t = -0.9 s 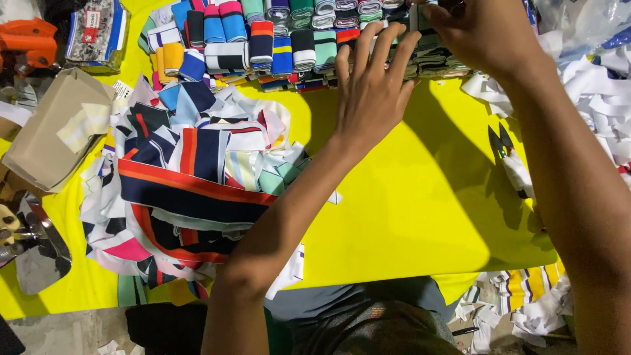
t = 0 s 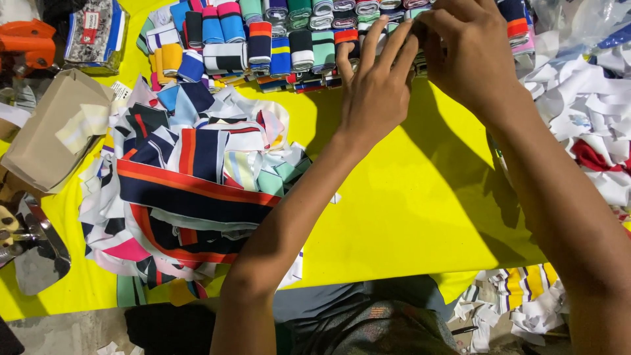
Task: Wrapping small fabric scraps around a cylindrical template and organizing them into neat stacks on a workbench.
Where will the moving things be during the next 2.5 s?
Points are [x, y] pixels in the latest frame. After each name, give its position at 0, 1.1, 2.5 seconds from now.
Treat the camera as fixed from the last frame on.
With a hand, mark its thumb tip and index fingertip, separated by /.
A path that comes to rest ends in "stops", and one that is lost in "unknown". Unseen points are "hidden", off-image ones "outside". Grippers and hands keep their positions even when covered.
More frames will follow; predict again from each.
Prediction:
navy and orange striped fabric strip: [199, 194] [206, 195] [449, 134]
left hand: [395, 75]/[415, 41] [261, 190]/[286, 180] [431, 200]/[435, 183]
right hand: [430, 22]/[421, 20] [323, 170]/[321, 166] [490, 108]/[484, 97]

